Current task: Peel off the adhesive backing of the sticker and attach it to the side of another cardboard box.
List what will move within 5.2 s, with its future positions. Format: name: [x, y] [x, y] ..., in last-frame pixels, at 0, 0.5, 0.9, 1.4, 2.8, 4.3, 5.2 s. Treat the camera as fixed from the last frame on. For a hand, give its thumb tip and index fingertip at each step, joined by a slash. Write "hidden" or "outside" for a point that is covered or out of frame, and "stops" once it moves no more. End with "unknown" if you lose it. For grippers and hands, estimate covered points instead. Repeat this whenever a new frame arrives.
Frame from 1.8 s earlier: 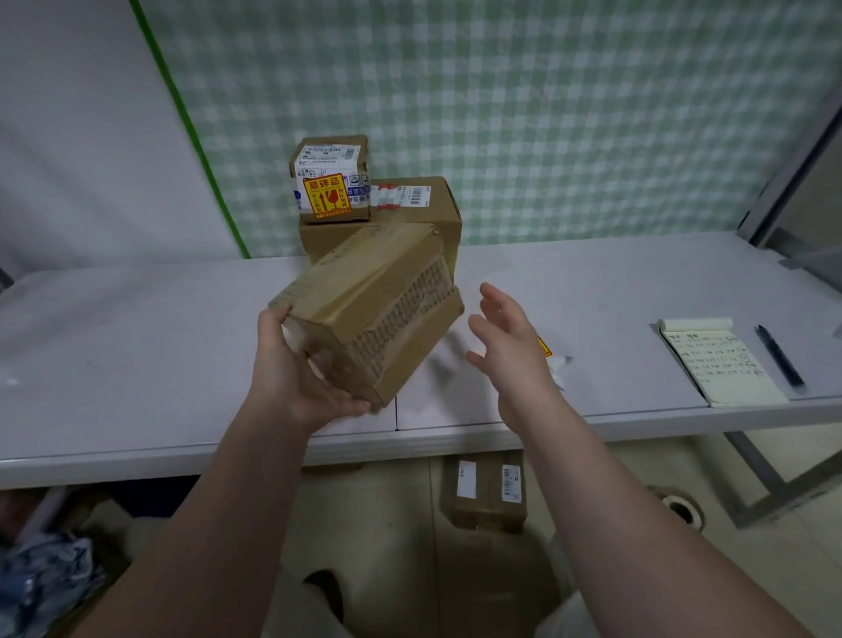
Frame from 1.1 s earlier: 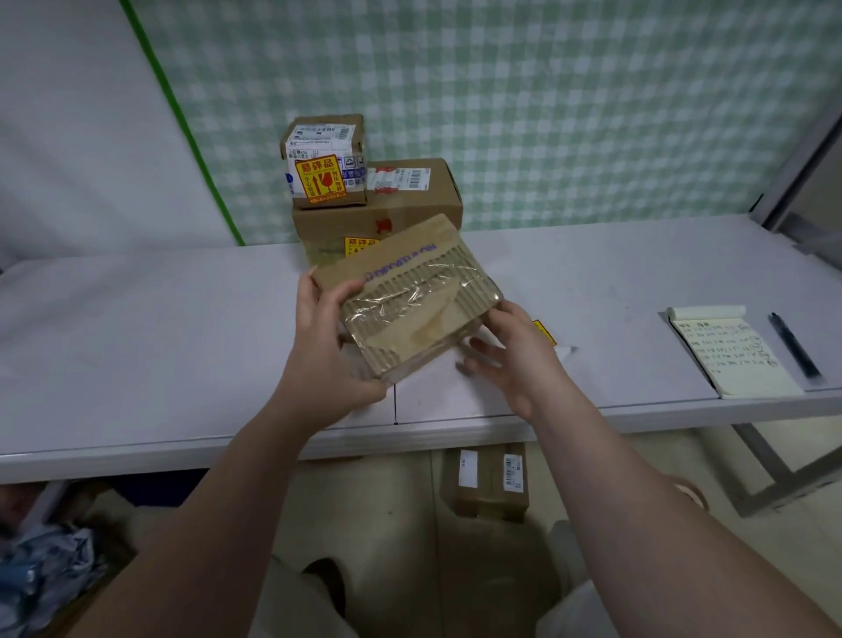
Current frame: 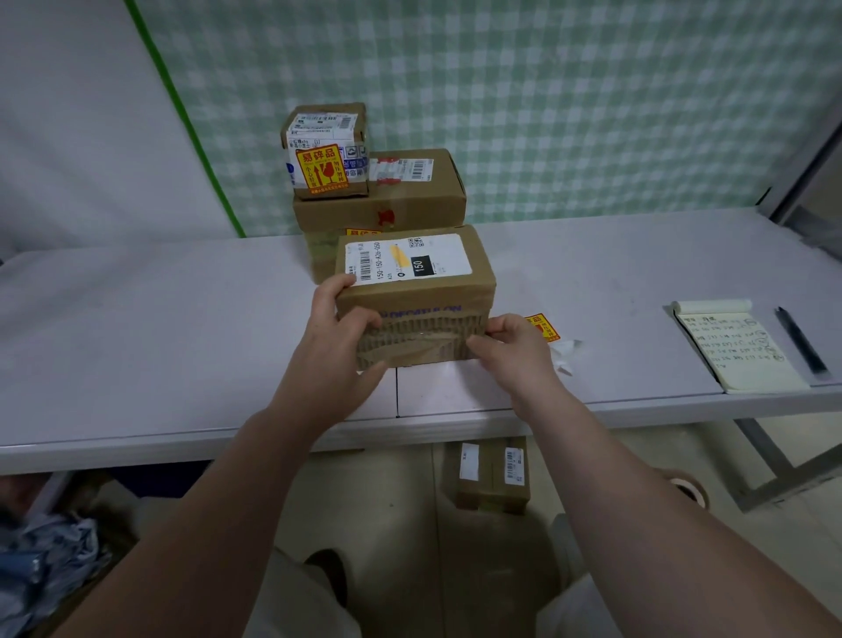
yellow and red fragile sticker: [541, 328] [522, 324] [524, 328] [543, 278] [513, 341] [539, 379] [542, 416]
left hand: [383, 362]/[377, 328] [401, 320]/[394, 274] [407, 303]/[391, 274] [491, 305]/[502, 291] [486, 345]/[484, 328] [516, 374]/[511, 380] [515, 384]/[509, 401]
right hand: [468, 339]/[474, 332] [537, 322]/[525, 312] [544, 318]/[544, 321] [547, 280]/[549, 282] [494, 369]/[490, 378] [516, 389]/[513, 402] [520, 396]/[512, 405]

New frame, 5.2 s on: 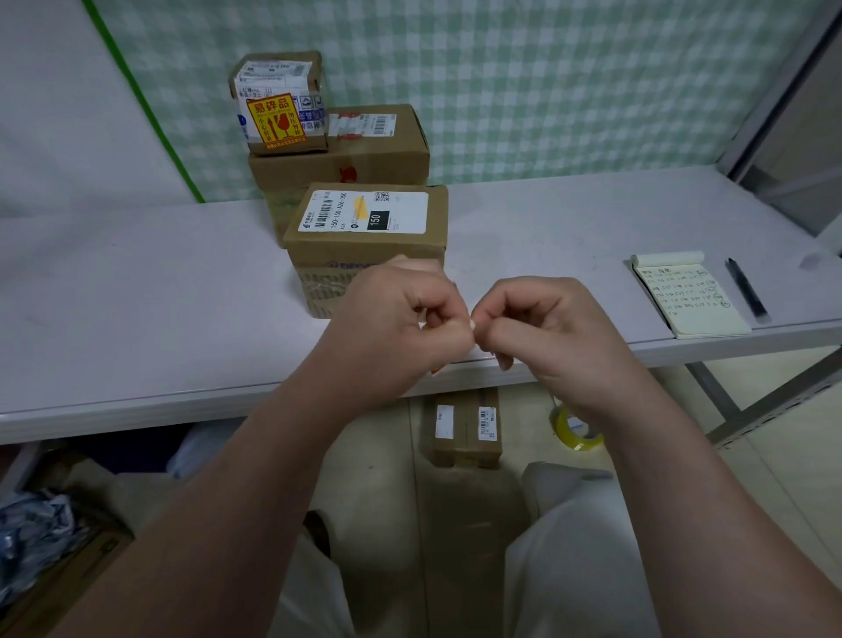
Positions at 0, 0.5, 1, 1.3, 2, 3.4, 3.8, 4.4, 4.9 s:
yellow and red fragile sticker: [472, 326] [474, 332] [474, 336] [469, 354] [480, 329] [505, 319] [503, 316] [465, 321] [476, 350]
white sticker backing paper: hidden hidden [480, 313] [481, 310] [484, 304] [509, 307] [505, 307] [482, 322] [504, 354]
left hand: [466, 322]/[462, 339] [481, 305]/[480, 334] [467, 310]/[481, 338] [471, 303]/[475, 341] [461, 302]/[472, 329] [485, 296]/[493, 334] [478, 299]/[489, 335] [468, 266]/[482, 305] [480, 298]/[482, 331]
right hand: [473, 333]/[464, 343] [480, 317]/[466, 328] [484, 324]/[480, 331] [478, 285]/[477, 340] [490, 281]/[502, 328] [512, 271]/[491, 307] [515, 270]/[486, 295] [493, 293]/[495, 335] [472, 286]/[483, 325]

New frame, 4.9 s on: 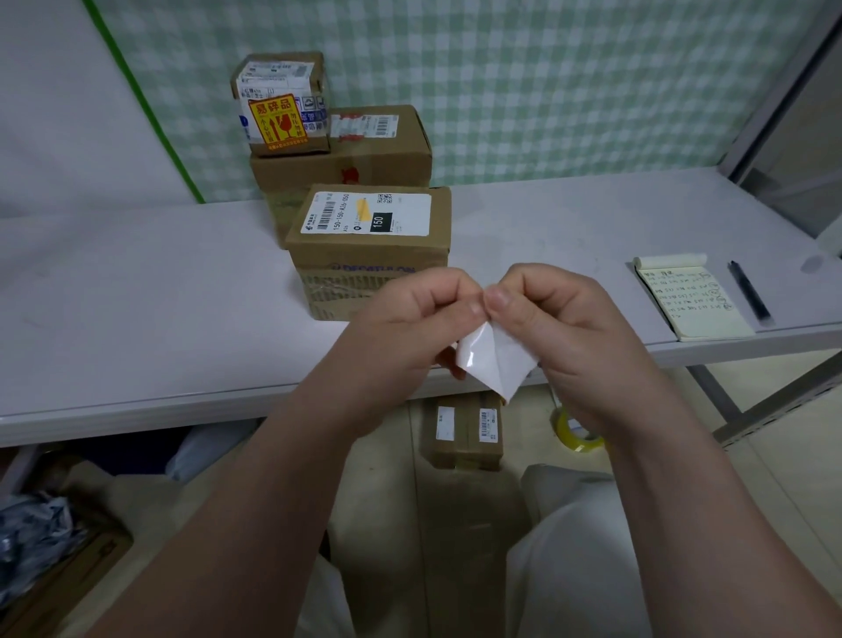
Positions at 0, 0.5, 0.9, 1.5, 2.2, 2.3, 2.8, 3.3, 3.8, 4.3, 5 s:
yellow and red fragile sticker: [483, 355] [490, 318] [485, 332] [483, 342] [486, 323] [478, 325] [472, 326] [489, 324] [487, 318] [491, 308] [488, 316]
white sticker backing paper: [512, 359] [524, 317] [509, 325] [513, 343] [516, 314] [511, 323] [516, 324] [515, 322] [517, 308] [537, 286] [550, 301]
left hand: [487, 302]/[489, 336] [479, 291]/[496, 312] [475, 288]/[482, 314] [498, 282]/[502, 322] [464, 292]/[478, 323] [465, 293]/[474, 322] [460, 274]/[498, 306] [481, 298]/[498, 328] [468, 296]/[497, 319] [504, 300]/[513, 298] [495, 294]/[517, 309]
right hand: [480, 291]/[490, 330] [525, 270]/[520, 306] [487, 275]/[494, 332] [484, 284]/[493, 322] [518, 272]/[505, 313] [508, 267]/[495, 326] [486, 280]/[496, 323] [507, 275]/[501, 327] [534, 279]/[503, 298] [511, 281]/[509, 317] [521, 283]/[505, 308]

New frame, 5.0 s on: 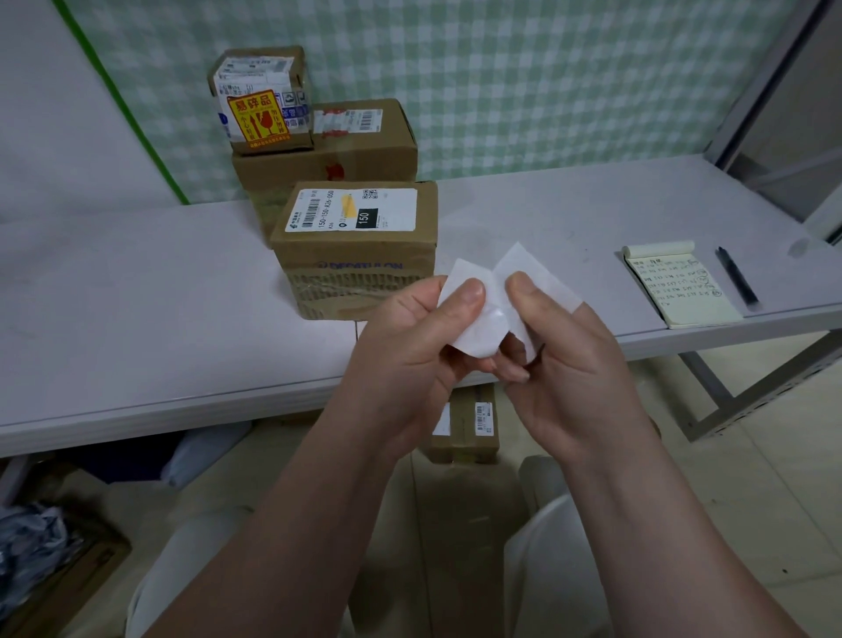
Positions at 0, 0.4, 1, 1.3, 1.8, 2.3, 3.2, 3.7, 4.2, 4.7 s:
yellow and red fragile sticker: [474, 309] [470, 308] [425, 296] [421, 300] [439, 338] [394, 336] [369, 301] [370, 287] [367, 270] [364, 280]
white sticker backing paper: [537, 292] [533, 282] [535, 283] [527, 280] [563, 278] stops
left hand: [480, 287]/[504, 302] [476, 281]/[516, 308] [424, 279]/[435, 272] [426, 284]/[436, 286] [447, 317]/[475, 331] [367, 310]/[409, 317] [349, 281]/[352, 288] [347, 269]/[354, 276] [345, 256]/[348, 262] [352, 271]/[350, 261]
right hand: [506, 275]/[489, 301] [530, 264]/[519, 308] [551, 287]/[537, 283] [521, 290]/[523, 295] [434, 321]/[421, 297] [408, 310]/[413, 314] [387, 283]/[390, 285] [386, 274]/[388, 272] [379, 255]/[383, 255] [387, 269]/[384, 272]

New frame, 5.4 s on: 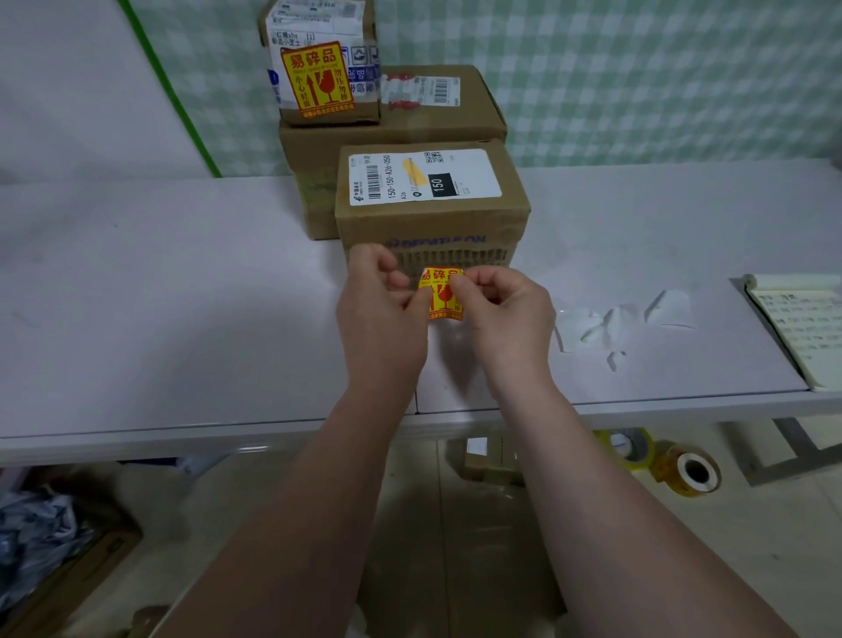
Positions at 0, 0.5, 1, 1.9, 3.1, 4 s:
brown Decathlon cardboard box: [433, 216] [433, 216] [433, 216] [448, 236] outside [488, 2]
yellow and red fragile sticker: [442, 293] [434, 269] [443, 262] [448, 254] [515, 28] [486, 62]
left hand: [423, 289]/[398, 267] [410, 260]/[397, 266] [429, 247]/[395, 253] [446, 252]/[343, 206] [426, 8]/outside [309, 7]/[336, 32]
right hand: [456, 274]/[454, 278] [449, 248]/[449, 253] [457, 238]/[516, 245] [465, 224]/[523, 224] [557, 42]/outside [524, 76]/[547, 51]

